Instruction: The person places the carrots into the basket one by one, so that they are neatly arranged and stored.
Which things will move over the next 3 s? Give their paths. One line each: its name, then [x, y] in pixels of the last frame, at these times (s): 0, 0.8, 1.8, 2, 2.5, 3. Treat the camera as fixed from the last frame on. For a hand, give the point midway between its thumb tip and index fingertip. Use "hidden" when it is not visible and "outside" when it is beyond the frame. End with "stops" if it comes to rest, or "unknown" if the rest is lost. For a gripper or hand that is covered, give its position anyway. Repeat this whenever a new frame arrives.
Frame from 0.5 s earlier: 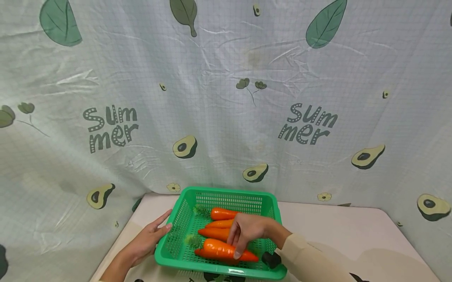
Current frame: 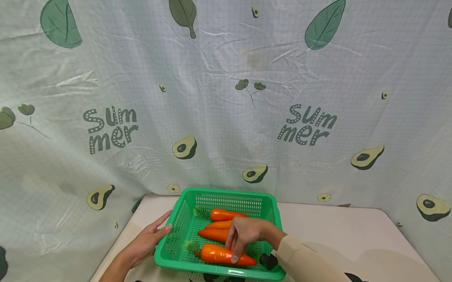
right hand: [225, 256] [223, 257] [224, 256] [225, 257] [223, 253] [232, 230]

